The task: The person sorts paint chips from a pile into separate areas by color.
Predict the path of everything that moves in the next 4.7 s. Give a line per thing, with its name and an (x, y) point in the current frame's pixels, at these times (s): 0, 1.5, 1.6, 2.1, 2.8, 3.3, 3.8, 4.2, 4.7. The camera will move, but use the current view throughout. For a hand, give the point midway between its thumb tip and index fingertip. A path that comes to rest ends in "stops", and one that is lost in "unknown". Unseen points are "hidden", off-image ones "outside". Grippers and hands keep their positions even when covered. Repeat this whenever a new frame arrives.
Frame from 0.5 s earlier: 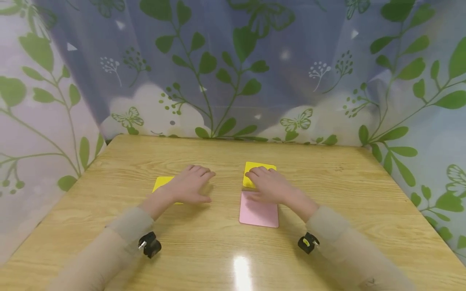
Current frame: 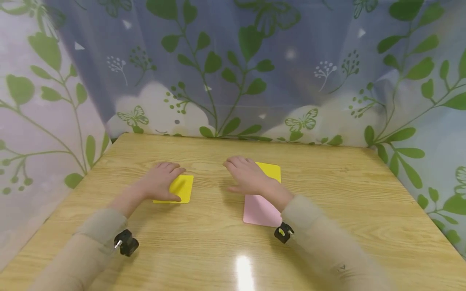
yellow square paint chip: (174, 188) (175, 189) (175, 189) (179, 190) (181, 192) (182, 192) stops
left hand: (187, 183) (174, 185) (174, 185) (177, 186) (179, 188) (183, 188) stops

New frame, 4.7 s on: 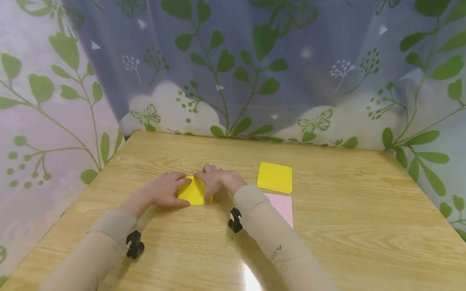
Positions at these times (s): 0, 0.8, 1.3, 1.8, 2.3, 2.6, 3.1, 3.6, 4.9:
yellow square paint chip: (194, 190) (194, 191) (194, 191) (195, 190) (199, 189) (200, 187) (201, 185) (206, 182) (260, 179)
left hand: (193, 189) (193, 188) (194, 188) (197, 187) (201, 188) (199, 190) (200, 188) (205, 184) (252, 182)
right hand: (202, 187) (200, 189) (199, 190) (201, 188) (205, 189) (206, 189) (207, 187) (213, 184) (269, 184)

